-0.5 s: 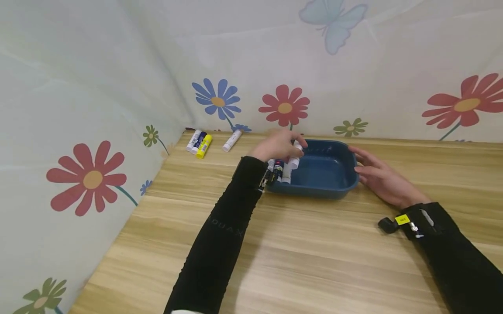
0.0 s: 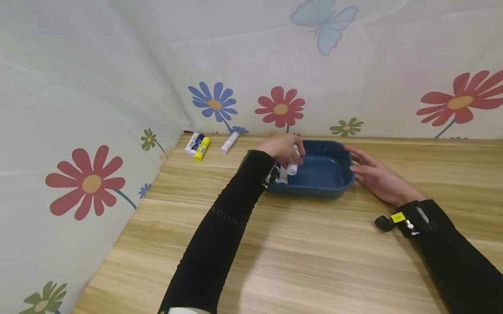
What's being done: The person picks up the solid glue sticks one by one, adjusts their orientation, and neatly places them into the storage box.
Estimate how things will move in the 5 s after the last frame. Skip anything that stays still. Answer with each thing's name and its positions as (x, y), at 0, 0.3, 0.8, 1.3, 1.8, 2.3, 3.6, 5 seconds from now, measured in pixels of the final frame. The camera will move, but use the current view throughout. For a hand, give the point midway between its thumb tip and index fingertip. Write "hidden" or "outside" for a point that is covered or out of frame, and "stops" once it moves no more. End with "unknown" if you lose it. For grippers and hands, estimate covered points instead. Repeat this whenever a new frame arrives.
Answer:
white glue stick: (294, 161) (295, 164) (292, 168) stops
left hand: (305, 159) (306, 161) (303, 166) (305, 169) (303, 171) (302, 172) (304, 165) (275, 137)

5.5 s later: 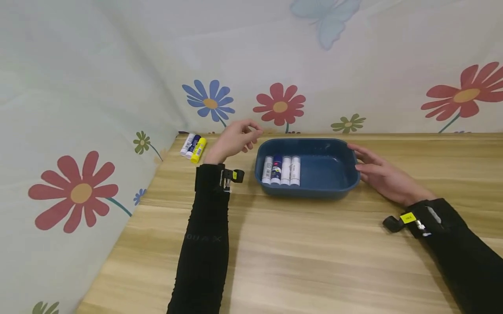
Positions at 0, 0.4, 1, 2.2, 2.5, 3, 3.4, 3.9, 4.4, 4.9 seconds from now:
white glue stick: (228, 144) (228, 144) (228, 144) (228, 144) (228, 144) (228, 142) (228, 143) (230, 148) (236, 153) (245, 155)
left hand: (265, 135) (262, 134) (244, 131) (231, 132) (234, 133) (235, 135) (238, 138) (241, 144) (247, 150) (258, 155)

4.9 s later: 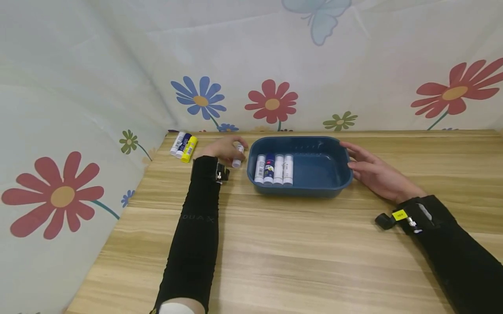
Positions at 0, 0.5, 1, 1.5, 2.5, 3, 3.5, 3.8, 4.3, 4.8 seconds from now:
white glue stick: (237, 154) (243, 155) (242, 153) (237, 149) (266, 152) (279, 159) (291, 164) (297, 164) (299, 172) (299, 172)
left hand: (251, 154) (255, 153) (253, 150) (248, 144) (278, 147) (292, 156) (304, 160) (310, 161) (310, 172) (309, 172)

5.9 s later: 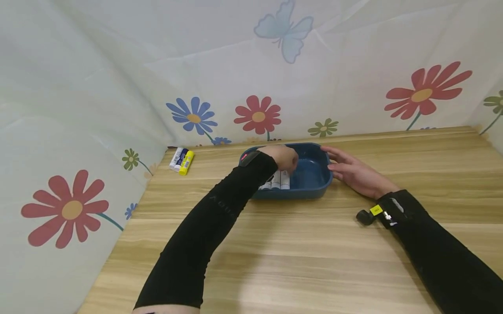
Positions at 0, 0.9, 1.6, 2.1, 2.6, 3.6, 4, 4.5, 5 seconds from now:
left hand: (295, 171) (271, 144) (245, 139) (225, 133) (198, 133) (186, 144) (189, 148) (191, 149) (192, 150)

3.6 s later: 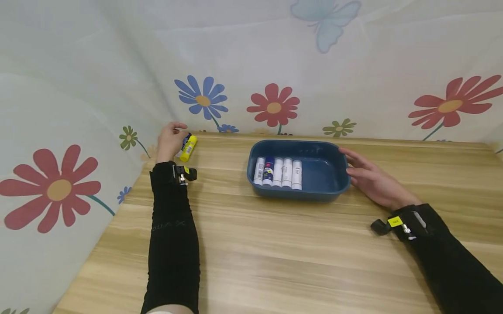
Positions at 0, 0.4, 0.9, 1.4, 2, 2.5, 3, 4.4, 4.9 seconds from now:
yellow glue stick: (189, 147) (189, 147) (189, 147) (190, 147) (191, 147) (194, 148) (199, 150) (206, 151) (209, 151)
dark blue glue stick: (184, 143) (184, 143) (184, 143) (184, 143) (184, 143) (184, 143) (184, 143) (192, 142) (194, 142)
left hand: (192, 130) (194, 135) (195, 136) (197, 137) (200, 138) (202, 143) (210, 147) (219, 148) (221, 148)

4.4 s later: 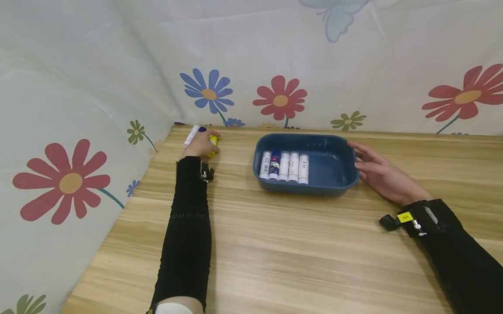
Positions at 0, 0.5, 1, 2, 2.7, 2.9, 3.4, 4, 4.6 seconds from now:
yellow glue stick: (212, 146) (214, 146) (215, 145) (216, 143) (218, 144) (218, 143) (220, 142) stops

